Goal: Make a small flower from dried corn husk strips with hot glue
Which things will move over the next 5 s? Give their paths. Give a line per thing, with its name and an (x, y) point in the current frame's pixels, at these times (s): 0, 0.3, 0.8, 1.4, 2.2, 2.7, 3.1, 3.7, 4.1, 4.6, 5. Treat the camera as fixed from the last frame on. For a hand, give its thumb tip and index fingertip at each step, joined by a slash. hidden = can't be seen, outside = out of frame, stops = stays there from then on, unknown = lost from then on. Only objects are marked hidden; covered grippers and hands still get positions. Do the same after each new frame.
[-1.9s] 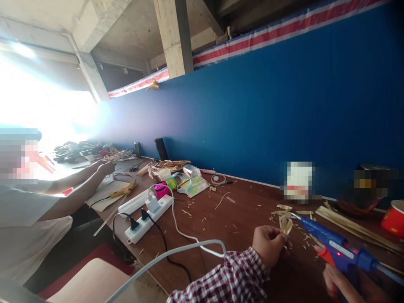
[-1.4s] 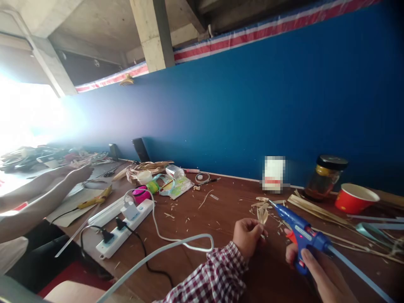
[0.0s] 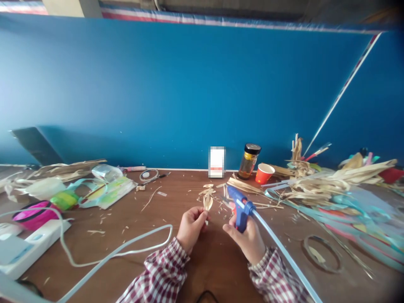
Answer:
blue hot glue gun: (241, 206) (241, 204) (243, 204) (243, 204) (242, 206) (227, 217) stops
corn husk flower: (208, 203) (225, 217) (228, 216) (227, 217) (203, 200) stops
left hand: (210, 210)/(209, 216) (224, 225)/(223, 232) (227, 228)/(227, 231) (227, 226)/(225, 229) (204, 208)/(203, 208) stops
right hand: (225, 223)/(229, 222) (225, 221)/(229, 206) (228, 218)/(232, 202) (228, 219)/(230, 209) (250, 214)/(230, 216) (234, 220)/(222, 226) (232, 221)/(222, 228) (233, 220)/(224, 231) stops

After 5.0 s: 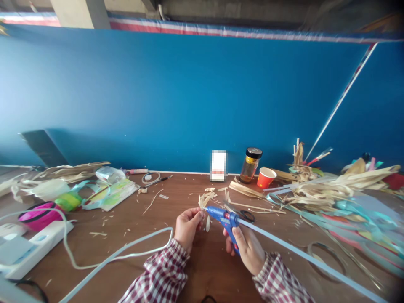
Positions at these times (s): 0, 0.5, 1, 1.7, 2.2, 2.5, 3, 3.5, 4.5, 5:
blue hot glue gun: (226, 221) (226, 220) (225, 222) (295, 240) (330, 249) (340, 269) stops
corn husk flower: (203, 203) (203, 203) (203, 203) (202, 201) (202, 201) (199, 200) (203, 202) (206, 205) (210, 209) (211, 209)
small corn husk petal: (208, 224) (208, 224) (208, 224) (208, 224) (208, 224) (208, 224) (212, 216) (214, 210) stops
left hand: (205, 210)/(204, 211) (205, 211)/(204, 212) (205, 211)/(205, 212) (205, 211)/(202, 210) (204, 210)/(202, 209) (201, 208)/(199, 207) (205, 210)/(203, 211) (209, 213)/(205, 214) (211, 218)/(209, 217) (211, 218)/(209, 218)
right hand: (234, 225)/(226, 235) (235, 225)/(226, 235) (233, 226)/(225, 236) (306, 254)/(309, 244) (321, 265)/(322, 265) (214, 222)/(214, 219) (214, 211)/(215, 212) (218, 207)/(217, 209) (217, 209)/(213, 211) (216, 209)/(214, 213)

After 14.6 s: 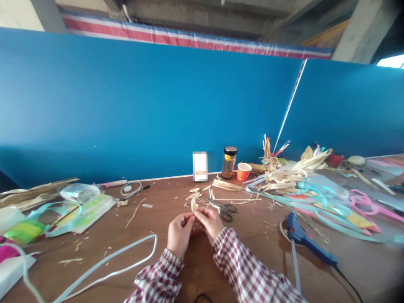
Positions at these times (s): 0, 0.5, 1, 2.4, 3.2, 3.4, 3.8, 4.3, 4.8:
corn husk flower: (194, 205) (195, 206) (197, 205) (196, 206) (194, 205) (195, 206) (186, 204) (183, 202) (163, 201)
left hand: (197, 216)/(196, 215) (198, 216)/(198, 215) (198, 215)/(197, 215) (195, 213)/(196, 218) (198, 215)/(197, 217) (198, 215)/(197, 217) (192, 211)/(191, 214) (188, 211)/(186, 209) (170, 205)/(169, 204)
right hand: (194, 211)/(195, 214) (195, 211)/(195, 215) (197, 210)/(196, 214) (195, 211)/(195, 216) (195, 210)/(195, 215) (195, 211)/(195, 215) (198, 211)/(196, 209) (232, 190)/(229, 192) (192, 203)/(191, 205)

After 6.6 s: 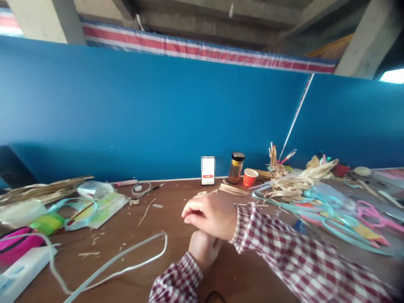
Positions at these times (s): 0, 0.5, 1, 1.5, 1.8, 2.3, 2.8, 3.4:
corn husk flower: (221, 234) (248, 262) (245, 256) (240, 247) (238, 242) (237, 240) (226, 231) (202, 206)
left hand: (217, 236)/(219, 237) (235, 258)/(241, 255) (230, 252)/(238, 250) (226, 244)/(232, 245) (223, 242)/(231, 240) (228, 243)/(232, 243) (225, 236)/(227, 240) (205, 214)/(205, 215)
right hand: (186, 218)/(184, 220) (210, 184)/(209, 189) (223, 186)/(223, 189) (219, 190)/(217, 191) (210, 189)/(207, 193) (204, 192)/(201, 195) (200, 198)/(198, 201) (236, 199)/(232, 203)

